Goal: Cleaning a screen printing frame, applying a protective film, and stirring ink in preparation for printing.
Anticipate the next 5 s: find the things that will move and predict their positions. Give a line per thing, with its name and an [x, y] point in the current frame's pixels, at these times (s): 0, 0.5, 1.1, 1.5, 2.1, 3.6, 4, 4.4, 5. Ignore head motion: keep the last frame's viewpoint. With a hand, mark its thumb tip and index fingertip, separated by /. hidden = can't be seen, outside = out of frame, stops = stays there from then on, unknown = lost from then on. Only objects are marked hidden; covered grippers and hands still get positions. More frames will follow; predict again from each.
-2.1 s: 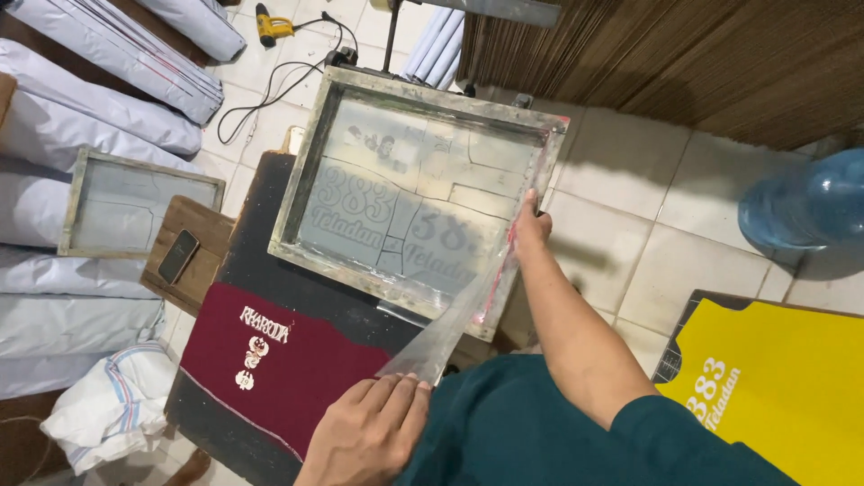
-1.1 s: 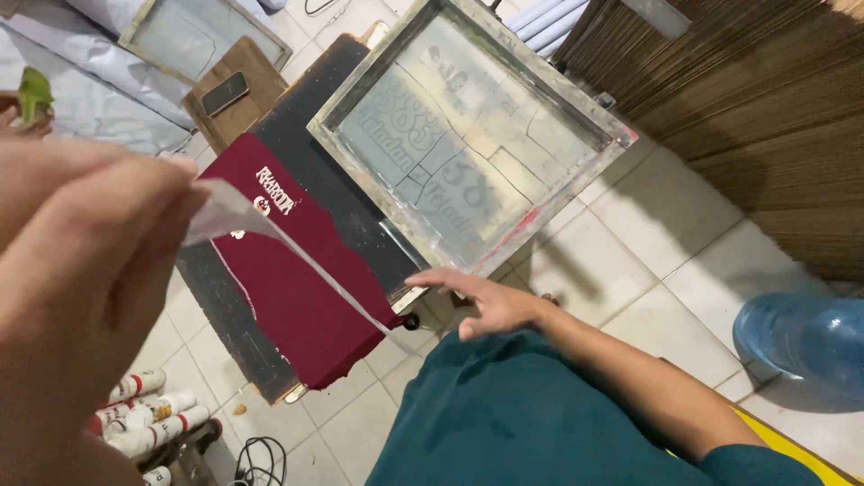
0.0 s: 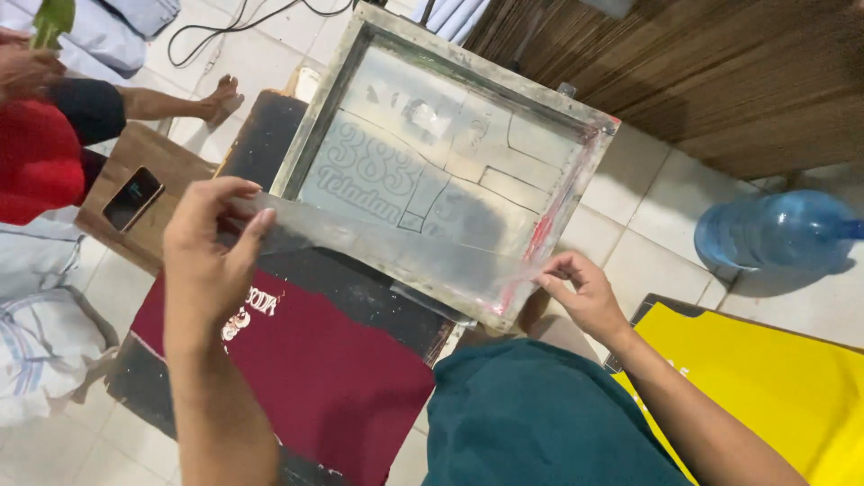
long clear tape strip: [394, 248] [437, 210] [456, 186] [455, 165] [462, 155] [463, 136] [463, 134] stops
left hand: [269, 213]/[254, 192] [339, 170]/[330, 153] [355, 140]/[352, 117] [358, 119]/[360, 92] [366, 111]/[362, 109] [391, 92]/[377, 94] [398, 94]/[378, 94] [404, 91]/[383, 91] [412, 97]/[387, 92]
right hand: [540, 278]/[543, 273] [563, 242]/[570, 227] [564, 221]/[572, 215] [556, 212]/[563, 209] [564, 197]/[568, 203] [545, 186]/[549, 195] [546, 180]/[553, 190] [549, 176]/[556, 186] [550, 175]/[559, 186]

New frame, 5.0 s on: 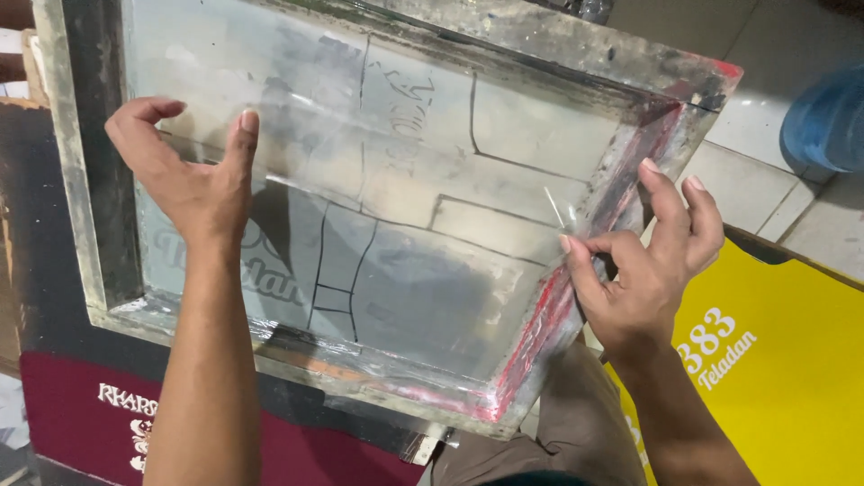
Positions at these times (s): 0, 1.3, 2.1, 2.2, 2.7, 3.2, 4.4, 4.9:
long clear tape strip: [385, 167] [387, 191] [376, 169] [376, 169] [372, 176] [373, 165] [369, 159] [370, 157]
left hand: [243, 107]/[179, 109] [241, 121]/[168, 117] [251, 117]/[181, 115] [250, 116]/[179, 114] [257, 124]/[170, 119] [262, 111]/[177, 109] [260, 103]/[165, 100] [270, 105]/[165, 94]

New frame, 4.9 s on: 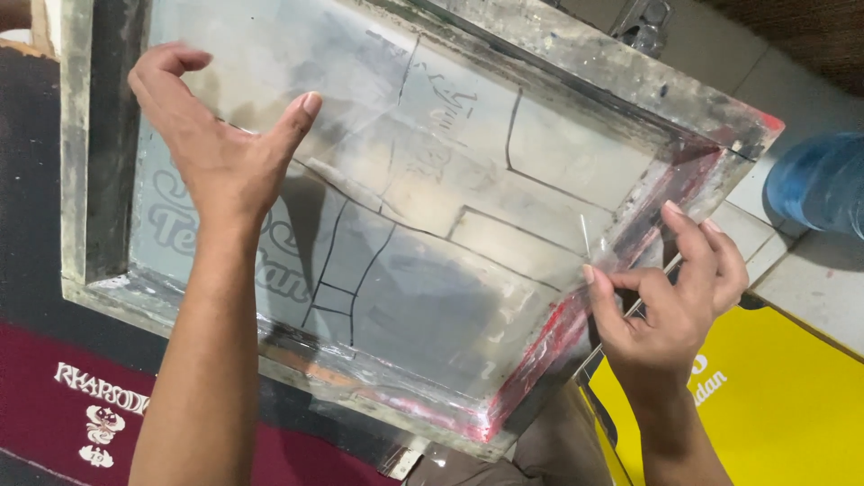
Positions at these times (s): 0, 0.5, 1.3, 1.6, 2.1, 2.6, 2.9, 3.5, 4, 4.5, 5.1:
left hand: [311, 91]/[202, 62] [312, 91]/[207, 62] [317, 90]/[214, 66] [317, 88]/[215, 67] [317, 83]/[213, 61] [322, 81]/[216, 54] [322, 84]/[220, 57] [322, 85]/[219, 60] [323, 88]/[220, 63] [326, 88]/[225, 67] [301, 96]/[160, 56]

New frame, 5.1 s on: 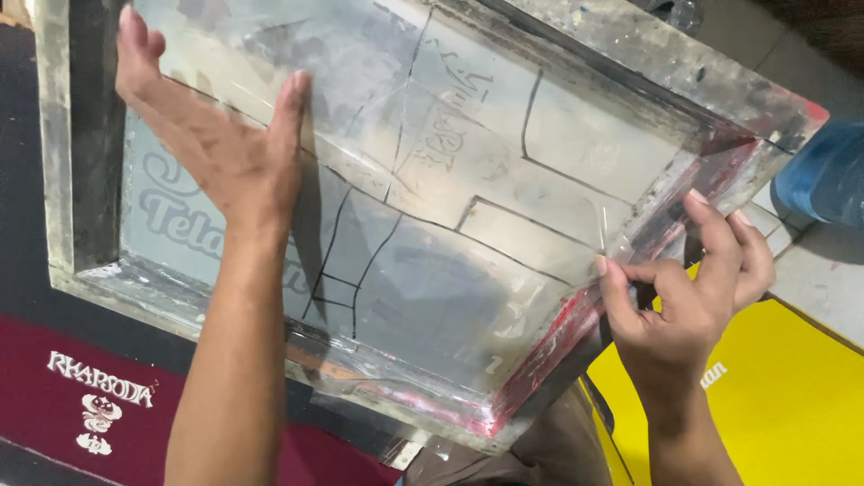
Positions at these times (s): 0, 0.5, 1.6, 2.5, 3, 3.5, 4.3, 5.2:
long clear tape strip: [412, 139] [412, 146] [411, 140] [404, 132] [405, 132] [384, 152] stops
short clear tape strip: [374, 412] [374, 412] hidden hidden hidden hidden [374, 435] [457, 265]
left hand: [301, 74]/[143, 25] [491, 256]/[460, 131] [601, 327]/[579, 190] [575, 227]/[597, 161] [612, 266]/[622, 178] [546, 378]/[562, 346] [326, 408]/[326, 400] [418, 319]/[345, 325]
right hand: [606, 251]/[625, 279] [618, 265]/[642, 295] [618, 256]/[628, 279] [665, 265]/[710, 222] [666, 267]/[715, 223] [664, 260]/[727, 215] [448, 425]/[458, 419] [600, 216]/[577, 104]

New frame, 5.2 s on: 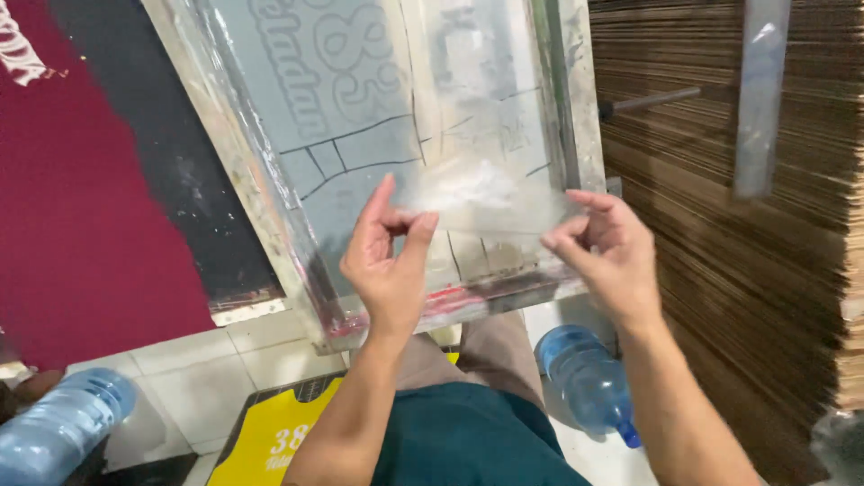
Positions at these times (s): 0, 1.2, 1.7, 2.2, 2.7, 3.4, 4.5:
short clear tape strip: [483, 205] [487, 170] [495, 147] [497, 147] [498, 143] [499, 149] [551, 135]
left hand: [431, 214]/[387, 183] [411, 197]/[396, 199] [427, 192]/[420, 191] [433, 181]/[423, 193] [436, 180]/[411, 169] [442, 175]/[426, 190] [453, 171]/[441, 135]
right hand: [541, 241]/[572, 190] [570, 163]/[593, 131] [557, 142]/[580, 128] [548, 146]/[564, 158] [552, 142]/[574, 154] [545, 147]/[572, 154] [611, 128]/[604, 153]

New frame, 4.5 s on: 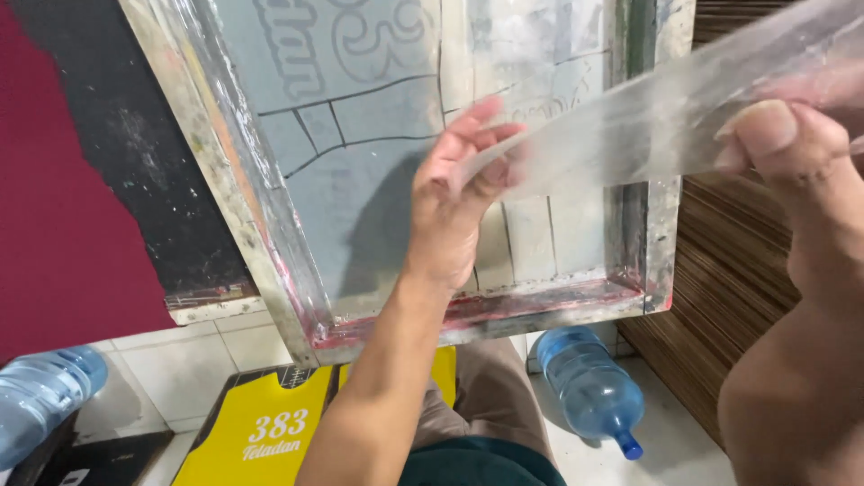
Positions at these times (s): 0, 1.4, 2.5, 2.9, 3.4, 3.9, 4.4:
short clear tape strip: [655, 119] [544, 128] [540, 123] [545, 121] [557, 119] [563, 117] [564, 120]
left hand: [504, 163]/[481, 110] [498, 163]/[466, 175] [479, 163]/[452, 147] [595, 197]/[547, 125] [594, 165]/[608, 108] [610, 132]/[599, 47] [622, 228]/[635, 154]
right hand: [758, 115]/[724, 151] [597, 148]/[630, 168] [603, 142]/[627, 165] [626, 142]/[632, 161] [668, 133]/[675, 144] [692, 134]/[701, 127] [712, 135]/[722, 126]

